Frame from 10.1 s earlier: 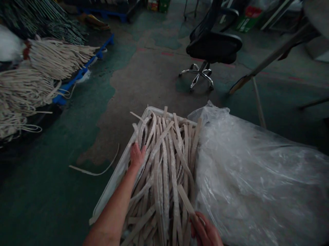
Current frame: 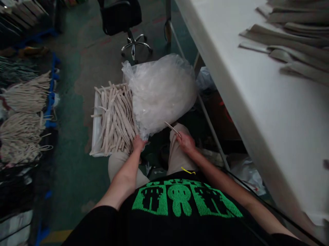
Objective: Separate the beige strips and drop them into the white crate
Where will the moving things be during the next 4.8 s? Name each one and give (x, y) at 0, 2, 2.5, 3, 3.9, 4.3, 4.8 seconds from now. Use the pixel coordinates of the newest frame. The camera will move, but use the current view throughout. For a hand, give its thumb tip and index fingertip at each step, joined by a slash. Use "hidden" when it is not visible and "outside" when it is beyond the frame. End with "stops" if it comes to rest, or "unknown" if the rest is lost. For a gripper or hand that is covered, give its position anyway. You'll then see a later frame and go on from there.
beige strip: hidden (157, 133) (151, 140) (166, 167) (157, 168) (154, 177) (154, 177)
clear plastic sleeve: (143, 139) (155, 160) (159, 165) (141, 155) (142, 156) (145, 188) (146, 189)

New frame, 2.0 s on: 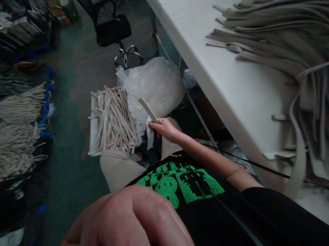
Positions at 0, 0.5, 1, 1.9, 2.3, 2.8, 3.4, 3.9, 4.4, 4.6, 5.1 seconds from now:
beige strip: (150, 113) (145, 118) (158, 136) (152, 141) (149, 147) (150, 148) (140, 144) (134, 139) (141, 140) (141, 134) (145, 131)
clear plastic sleeve: (150, 135) (153, 139) (138, 133) (139, 133) (143, 159) (144, 160) (142, 157) (121, 138) (126, 132) (129, 131) (137, 127)
left hand: outside (159, 147)/(157, 147) (132, 123)/(133, 129) (138, 132)/(137, 132) (134, 138)/(132, 139) (131, 141)/(132, 141) (129, 140)/(128, 143) (136, 140)/(137, 141) (135, 138)/(137, 139) unknown
right hand: (148, 124)/(149, 129) (147, 127)/(149, 132) (161, 142)/(166, 152) (154, 149)/(163, 157) (153, 155)/(163, 164) (155, 155)/(162, 165) (146, 152)/(154, 157) (144, 142)/(151, 149) (143, 145)/(149, 150) (148, 144)/(152, 145) (147, 136)/(153, 144)

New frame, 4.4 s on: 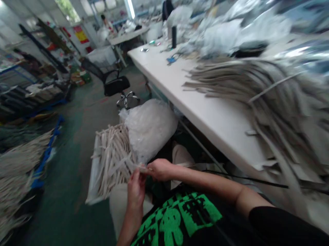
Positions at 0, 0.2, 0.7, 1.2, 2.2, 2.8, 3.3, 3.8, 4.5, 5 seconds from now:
beige strip: (143, 169) (139, 163) (145, 159) (145, 165) (135, 162) (144, 159) (145, 171) (155, 169) (104, 162) (115, 157)
clear plastic sleeve: (129, 164) (131, 162) (137, 156) (137, 163) (143, 168) (150, 179) (146, 182) (152, 179) (100, 160) (115, 157)
right hand: (145, 174)/(152, 179) (150, 173)/(154, 173) (148, 165)/(155, 172) (149, 169)/(153, 175) (146, 176)/(146, 181) (150, 170)/(153, 176) (148, 157)/(146, 153) (155, 145)/(158, 148) (179, 159)/(178, 163) (178, 157)/(176, 159)

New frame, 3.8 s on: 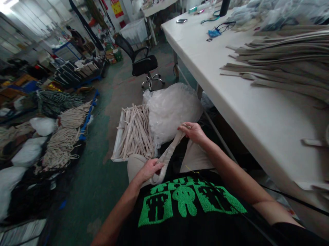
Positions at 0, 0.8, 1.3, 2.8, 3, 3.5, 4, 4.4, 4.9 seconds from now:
beige strip: (169, 153) (127, 136) (135, 134) stops
clear plastic sleeve: (164, 161) (124, 133) (135, 134) stops
beige strip: hidden hidden hidden hidden hidden (166, 139) (169, 134) (175, 133) (170, 132)
clear plastic sleeve: hidden hidden hidden (154, 143) (155, 143) (159, 149) (153, 151) (143, 154) (159, 144)
left hand: (165, 162)/(162, 168) (125, 127)/(122, 124) unknown
right hand: (174, 129)/(176, 134) (196, 150)/(193, 154) (194, 148)/(192, 150) (196, 144)/(193, 146) (192, 145)/(188, 148) (162, 139)/(159, 144) (165, 135)/(164, 139) (169, 132)/(170, 138) (163, 132)/(161, 138)

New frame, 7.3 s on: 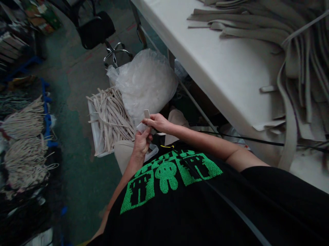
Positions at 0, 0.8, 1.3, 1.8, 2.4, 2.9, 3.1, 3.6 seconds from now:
beige strip: (147, 115) (148, 129) (147, 128) (141, 127) (134, 129) (136, 126) (137, 126) (138, 123)
clear plastic sleeve: (142, 128) (136, 128) (139, 127) (132, 127) (124, 130) (129, 127) (130, 128) (134, 123)
left hand: (151, 127)/(147, 127) (135, 122)/(137, 129) (143, 124)/(143, 130) (138, 124)/(138, 130) (137, 127)/(137, 132) (136, 125)/(135, 131) stops
right hand: (142, 118)/(142, 123) (147, 132)/(151, 138) (146, 131)/(152, 139) (147, 129)/(140, 121) (146, 130)/(138, 122) (144, 127)/(136, 120) stops

